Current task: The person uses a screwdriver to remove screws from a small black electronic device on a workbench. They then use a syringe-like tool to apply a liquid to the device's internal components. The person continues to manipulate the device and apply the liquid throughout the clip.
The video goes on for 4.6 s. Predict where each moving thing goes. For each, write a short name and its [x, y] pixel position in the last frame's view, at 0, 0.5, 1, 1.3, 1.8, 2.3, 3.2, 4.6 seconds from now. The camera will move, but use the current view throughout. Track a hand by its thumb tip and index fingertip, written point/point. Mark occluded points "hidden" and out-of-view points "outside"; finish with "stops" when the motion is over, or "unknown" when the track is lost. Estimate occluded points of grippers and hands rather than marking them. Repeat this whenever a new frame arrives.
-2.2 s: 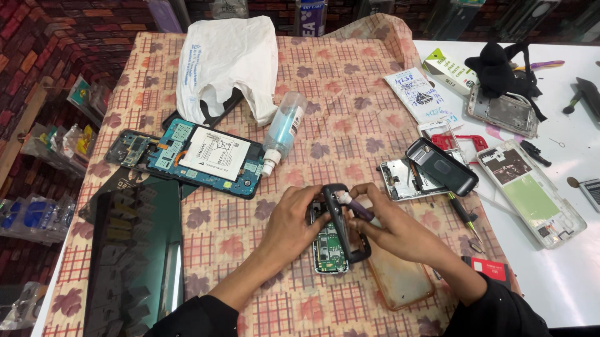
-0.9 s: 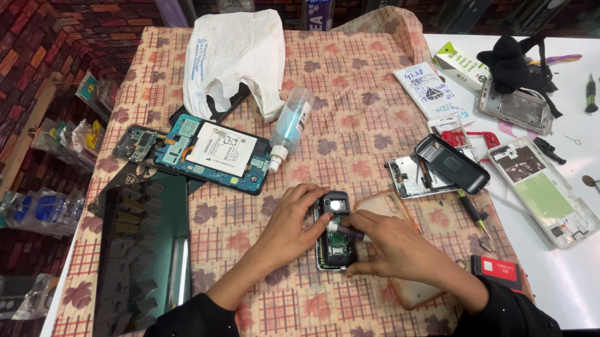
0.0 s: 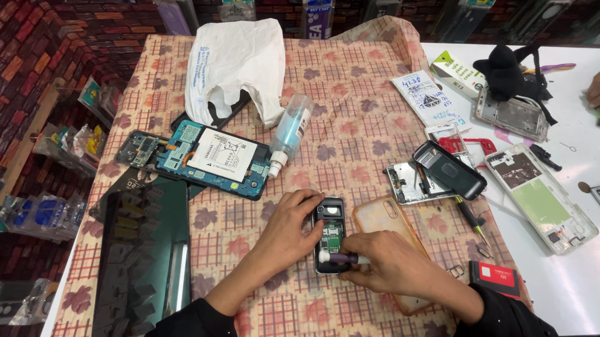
purple and white screwdriver: [344, 258] [343, 257] [341, 258] [339, 259] [338, 261] [337, 261] [341, 246] [371, 211]
left hand: [321, 224]/[322, 198] [322, 222]/[320, 199] [319, 219]/[318, 193] [318, 220]/[317, 196] [319, 226]/[322, 210] [316, 218]/[317, 198] [319, 207]/[316, 187] [331, 222]/[336, 199]
right hand: [347, 280]/[350, 259] [341, 280]/[350, 257] [342, 278]/[344, 254] [341, 280]/[345, 254] [339, 281]/[347, 258] [336, 281]/[343, 255] [332, 286]/[330, 209] [353, 225]/[351, 207]

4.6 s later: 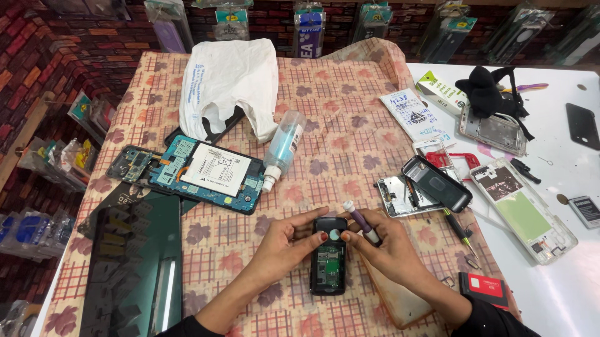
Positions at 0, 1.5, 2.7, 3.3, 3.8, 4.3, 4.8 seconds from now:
small black phone with exposed green circuit board: [329, 257] [329, 258] [329, 249] [321, 218] [325, 220] [325, 222] [322, 224]
purple and white screwdriver: [362, 224] [363, 220] [361, 223] [354, 234] [358, 227] stops
left hand: [323, 234]/[327, 212] [323, 239]/[331, 215] [322, 235]/[327, 218] [317, 233]/[318, 217] [320, 238]/[322, 215] [320, 239]/[322, 214] [320, 239]/[304, 196]
right hand: [345, 237]/[343, 219] [344, 239]/[344, 224] [344, 239]/[344, 234] [341, 257]/[339, 233] [340, 258]/[343, 245] [338, 263]/[345, 251] [341, 263]/[345, 253]

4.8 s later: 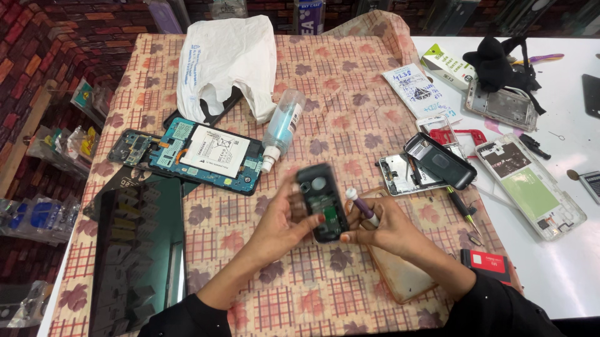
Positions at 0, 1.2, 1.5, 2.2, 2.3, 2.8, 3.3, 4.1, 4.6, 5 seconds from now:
small black phone with exposed green circuit board: [322, 203] [322, 227] stops
purple and white screwdriver: [363, 208] [379, 184] [379, 180] [381, 205] [382, 204] [389, 195] [371, 203] [369, 204] [370, 201] [368, 199]
left hand: [320, 217]/[305, 175] [331, 251]/[318, 192] stops
right hand: [342, 241]/[346, 231] [379, 192]/[390, 157] [377, 189]/[393, 162] [386, 222]/[391, 188] [386, 221]/[390, 187] [388, 214]/[401, 176] [369, 221]/[387, 183] [367, 224]/[379, 184] [367, 219]/[383, 180] [366, 219]/[378, 179]

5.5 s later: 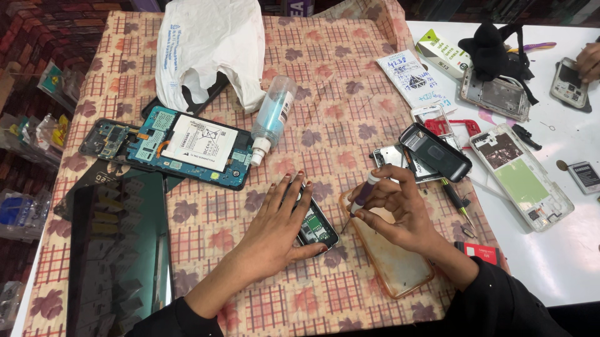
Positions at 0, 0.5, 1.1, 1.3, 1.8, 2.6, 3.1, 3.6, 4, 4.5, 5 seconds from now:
purple and white screwdriver: [364, 194] [357, 189] [357, 186] [358, 186] [362, 188] [373, 179] [366, 198] [369, 190] [373, 199] [360, 205] [359, 204]
right hand: [362, 214]/[374, 172] [358, 210]/[366, 162] [358, 208]/[368, 158] [358, 207]/[368, 159] [361, 207]/[373, 161] [365, 198]/[389, 160] [356, 208]/[375, 189] [364, 205]/[383, 177] [365, 217]/[388, 183] [357, 225]/[372, 187] [357, 224]/[371, 186]

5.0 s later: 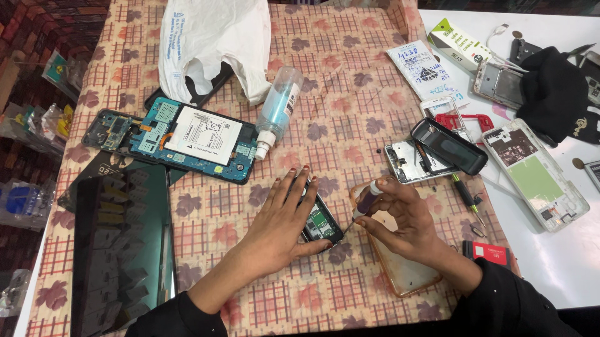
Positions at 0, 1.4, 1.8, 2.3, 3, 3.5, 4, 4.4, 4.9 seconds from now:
purple and white screwdriver: [367, 202] [358, 221] [360, 227] [367, 218] [377, 198] [396, 191] [395, 190] [397, 190] [372, 200]
left hand: [328, 245]/[311, 182] [328, 248]/[310, 184] [328, 248]/[311, 183] [328, 246]/[314, 185] [330, 246]/[315, 183] [320, 246]/[316, 191] [323, 240]/[323, 202] stops
right hand: [363, 222]/[379, 184] [360, 238]/[372, 214] [360, 241]/[376, 221] [364, 238]/[383, 213] [375, 217]/[399, 183] [397, 212]/[401, 177] [395, 211]/[402, 171] [394, 208]/[412, 169] [366, 219]/[392, 181]

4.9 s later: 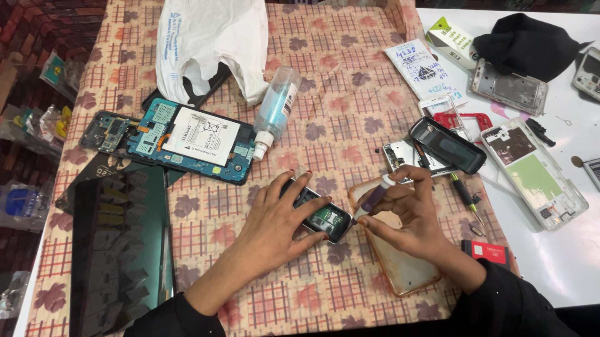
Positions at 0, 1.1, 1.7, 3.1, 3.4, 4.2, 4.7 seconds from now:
small black phone with exposed green circuit board: [319, 213] [313, 216] [314, 216] [314, 216] [314, 216] [298, 221] [298, 213]
purple and white screwdriver: [373, 198] [380, 195] [376, 201] [364, 223] [362, 224] [400, 179] [390, 181]
left hand: [323, 239]/[322, 201] [323, 236]/[309, 204] [323, 237]/[306, 203] [324, 237]/[308, 203] [323, 237]/[308, 203] [315, 212]/[303, 182] [312, 222]/[310, 195]
right hand: [367, 218]/[393, 179] [369, 214]/[400, 178] [368, 219]/[397, 186] [348, 238]/[371, 208] [357, 243]/[382, 220] [394, 194]/[417, 161] [387, 196]/[411, 162]

